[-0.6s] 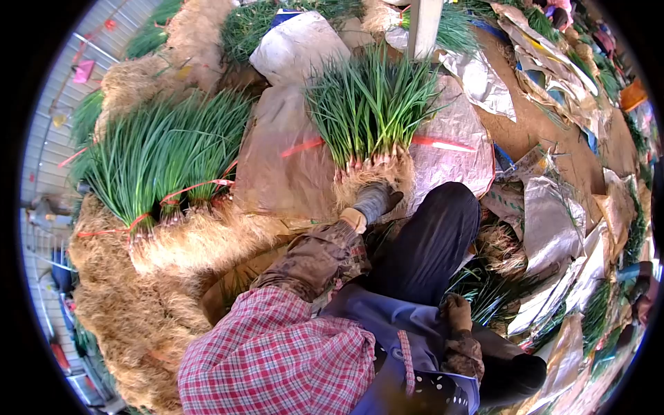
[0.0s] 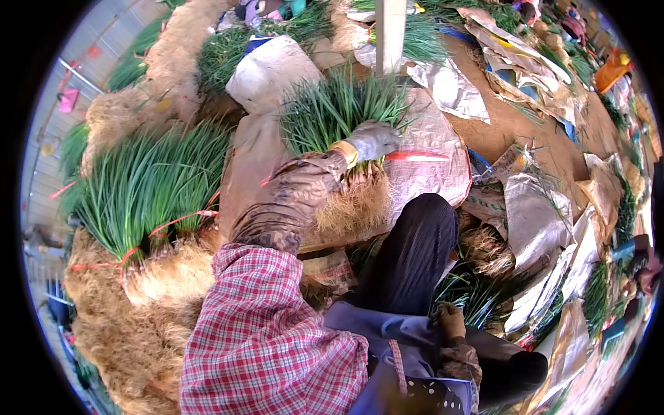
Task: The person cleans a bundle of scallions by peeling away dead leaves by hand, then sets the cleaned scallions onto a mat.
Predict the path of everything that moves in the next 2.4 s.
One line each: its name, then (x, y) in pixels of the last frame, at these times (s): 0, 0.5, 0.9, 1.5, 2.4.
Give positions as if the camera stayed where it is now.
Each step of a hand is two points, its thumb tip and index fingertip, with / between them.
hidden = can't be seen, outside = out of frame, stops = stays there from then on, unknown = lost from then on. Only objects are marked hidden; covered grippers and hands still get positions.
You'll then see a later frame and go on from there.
bunch of cleaned scallions: (348, 140) (345, 143) (344, 144) (343, 155) (343, 155)
left hand: (392, 149)/(398, 141) (379, 147)/(382, 142) (397, 141)/(397, 141) (371, 297)/(376, 295) (319, 204)/(309, 197)
right hand: (441, 305)/(438, 303) (441, 309)/(438, 308) (442, 312)/(438, 310) (438, 314)/(440, 304) (375, 168)/(386, 161)

